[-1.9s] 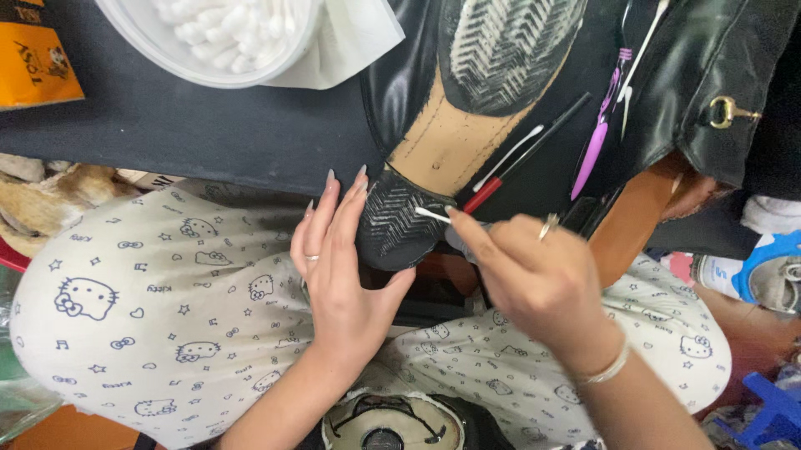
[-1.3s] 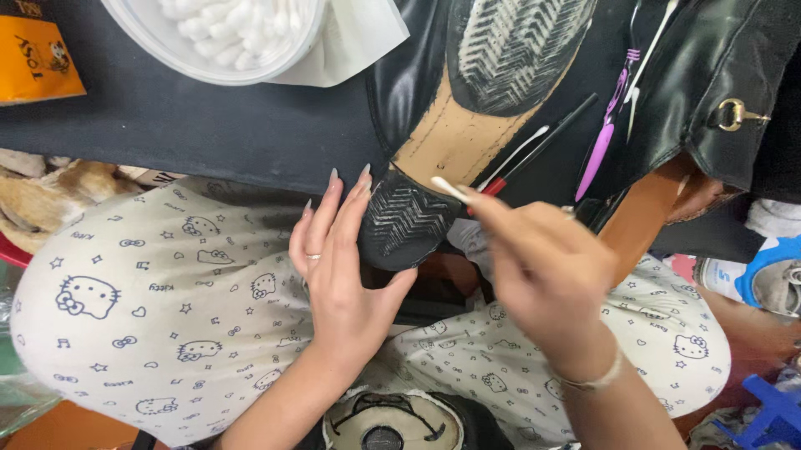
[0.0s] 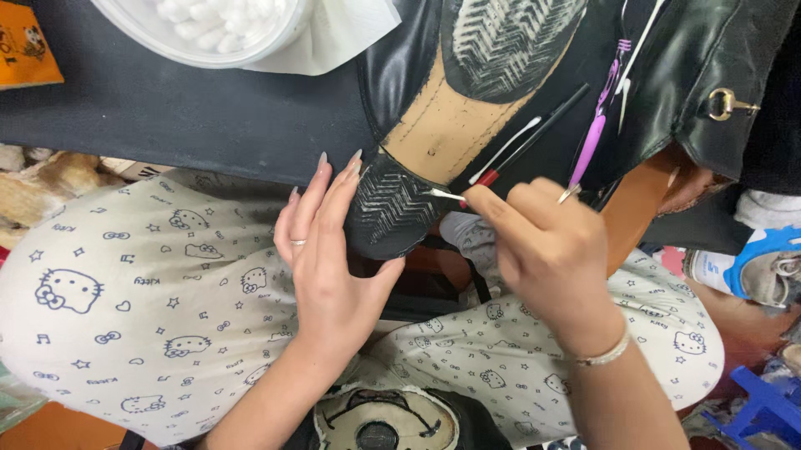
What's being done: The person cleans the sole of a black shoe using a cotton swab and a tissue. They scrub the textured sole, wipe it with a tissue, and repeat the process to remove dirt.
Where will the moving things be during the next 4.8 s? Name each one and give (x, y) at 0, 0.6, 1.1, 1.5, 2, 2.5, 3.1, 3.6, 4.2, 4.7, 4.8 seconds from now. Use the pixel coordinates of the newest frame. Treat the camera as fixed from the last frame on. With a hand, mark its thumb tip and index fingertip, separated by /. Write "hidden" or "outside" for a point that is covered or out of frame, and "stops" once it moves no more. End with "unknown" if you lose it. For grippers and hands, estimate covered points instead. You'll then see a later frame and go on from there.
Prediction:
white cotton swab: (451, 196) (422, 195) (474, 193) (448, 227) (428, 208) (402, 192) (443, 203) (444, 227) (414, 207) (383, 173) (417, 185)
left hand: (394, 253)/(353, 174) (391, 250)/(350, 171) (396, 251)/(313, 165) (398, 251)/(317, 165) (398, 248)/(312, 163) (399, 253)/(317, 166) (398, 248)/(312, 162) (400, 251)/(316, 166) (400, 252)/(325, 168) stops
right hand: (499, 216)/(471, 194) (431, 221)/(435, 219) (496, 202)/(491, 202) (463, 243)/(461, 241) (452, 230)/(448, 213) (435, 224)/(421, 203) (469, 225)/(463, 217) (460, 247)/(458, 238) (432, 231)/(428, 224) (405, 195)/(405, 197) (442, 206)/(437, 210)

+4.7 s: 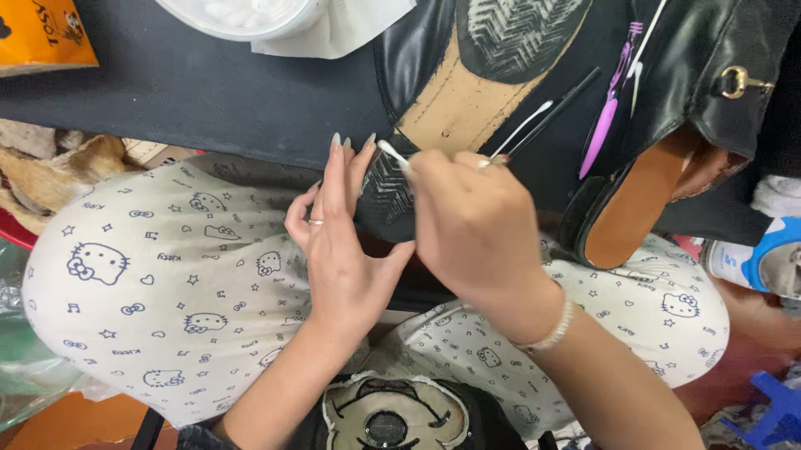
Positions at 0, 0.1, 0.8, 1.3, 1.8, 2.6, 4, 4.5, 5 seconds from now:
white cotton swab: (396, 155) (428, 167) (449, 208) (416, 187) (431, 182) (443, 211) (424, 224) (415, 213) (387, 197)
right hand: (416, 178)/(416, 179) (452, 189)/(447, 192) (466, 230)/(462, 223) (442, 213)/(431, 201) (458, 208)/(450, 197) (462, 231)/(456, 223) (438, 245)/(436, 242) (424, 236)/(426, 229) (420, 229)/(403, 209)

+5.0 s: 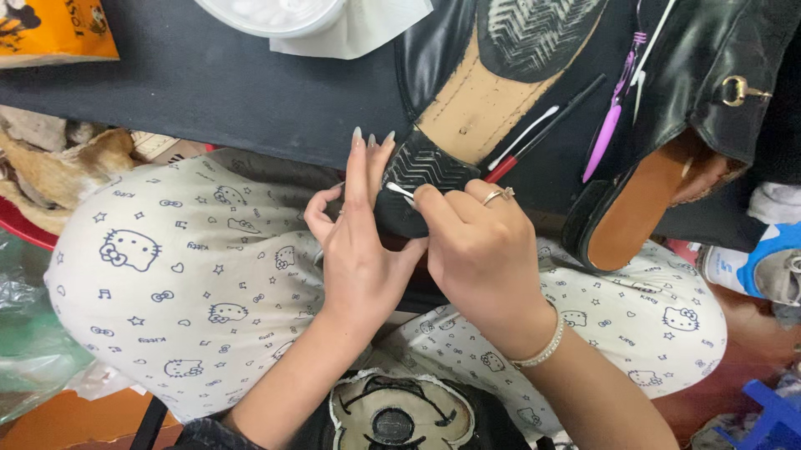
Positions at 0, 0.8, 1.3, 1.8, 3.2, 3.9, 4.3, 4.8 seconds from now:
white cotton swab: (403, 191) (441, 209) (405, 184) (601, 124) (556, 127) stops
left hand: (424, 230)/(358, 143) (430, 226)/(352, 139) (432, 231)/(363, 141) (439, 225)/(349, 141) (391, 286)/(335, 179) (382, 287)/(330, 159) (381, 277)/(322, 156) (387, 285)/(339, 154)
right hand: (434, 223)/(419, 203) (454, 229)/(450, 225) (437, 209)/(424, 200) (602, 130)/(595, 140) (588, 180)/(597, 162) (454, 224)/(434, 166) (452, 245)/(424, 190) (469, 245)/(475, 194)

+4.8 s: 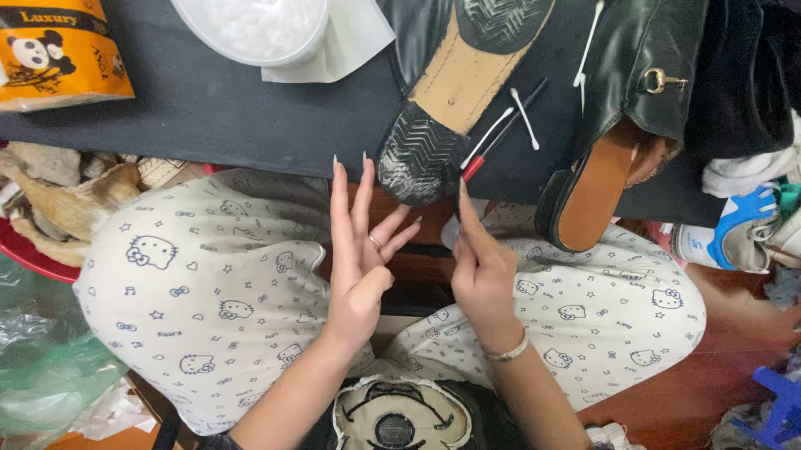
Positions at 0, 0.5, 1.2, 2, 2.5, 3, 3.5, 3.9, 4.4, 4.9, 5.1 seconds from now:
purple toothbrush: hidden (416, 208) (420, 191) (558, 127) (582, 93) stops
white tissue: outside outside outside outside outside (318, 116) (511, 207) (439, 124) (442, 173) (518, 209) (521, 196)
orange tissue pack: (58, 53) (58, 53) (58, 53) (58, 53) outside outside stops
left hand: (385, 276)/(334, 163) (387, 275)/(341, 161) (388, 273)/(340, 160) (241, 214)/(133, 131) outside unknown
right hand: (460, 241)/(460, 191) (452, 256)/(434, 203) (445, 241)/(439, 194) (565, 164)/(596, 93) (630, 192)/(663, 137) (570, 229)/(590, 163) (540, 195)/(537, 180) (464, 166)/(456, 138) (456, 220)/(434, 194) (553, 216)/(556, 191) (557, 204)/(551, 170)

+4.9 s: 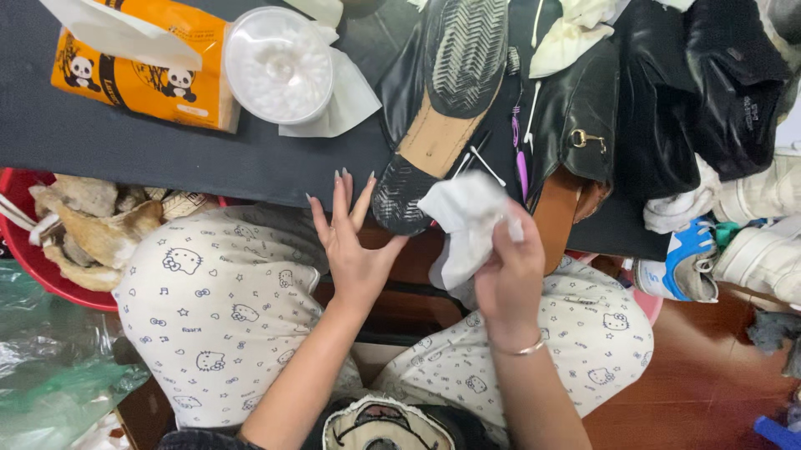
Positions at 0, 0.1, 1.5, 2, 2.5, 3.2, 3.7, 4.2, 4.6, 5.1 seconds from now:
white tissue: (463, 222) (466, 212) (472, 211) (433, 182) (405, 204) (390, 212) (418, 160) (418, 241) (402, 261) (342, 212)
left hand: (409, 227)/(340, 175) (413, 231)/(339, 177) (393, 246)/(361, 200) (405, 220)/(333, 162) (405, 218)/(320, 162) (395, 213)/(330, 168) (401, 217)/(332, 167) (402, 222)/(336, 167) (426, 267)/(368, 204) (343, 204)/(343, 184)
right hand: (492, 227)/(492, 207) (494, 218)/(489, 192) (468, 213)/(489, 189) (429, 209)/(409, 180) (434, 219)/(423, 194) (392, 233)/(376, 228) (435, 172)/(433, 156) (435, 234)/(433, 227) (421, 242)/(423, 234) (487, 174)/(492, 142)

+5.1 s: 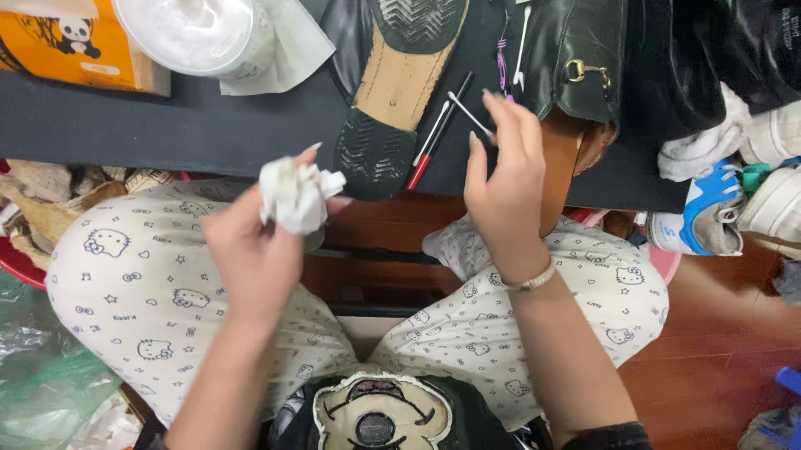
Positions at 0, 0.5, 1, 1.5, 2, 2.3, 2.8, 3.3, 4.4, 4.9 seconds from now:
white cotton swab: (471, 115) (471, 115) (471, 115) (449, 147) (416, 169) (407, 160) (376, 152) (401, 146) (375, 155) (404, 159)
white tissue: (298, 194) (281, 146) (272, 139) (269, 147) (310, 147) (315, 153) stops
left hand: (304, 182)/(305, 158) (272, 147)/(278, 116) (261, 152)/(274, 145) (266, 178)/(291, 129) (399, 215)/(329, 127) (396, 192)/(336, 132) (390, 199)/(339, 132) stops
right hand: (479, 136)/(483, 95) (508, 63)/(527, 50) (494, 91)/(500, 85) (453, 156)/(458, 157) (426, 171)/(424, 168) (427, 162)/(416, 154) (402, 169)/(391, 164) (411, 149)/(415, 151) (393, 165)/(392, 169) (412, 159)/(421, 164)

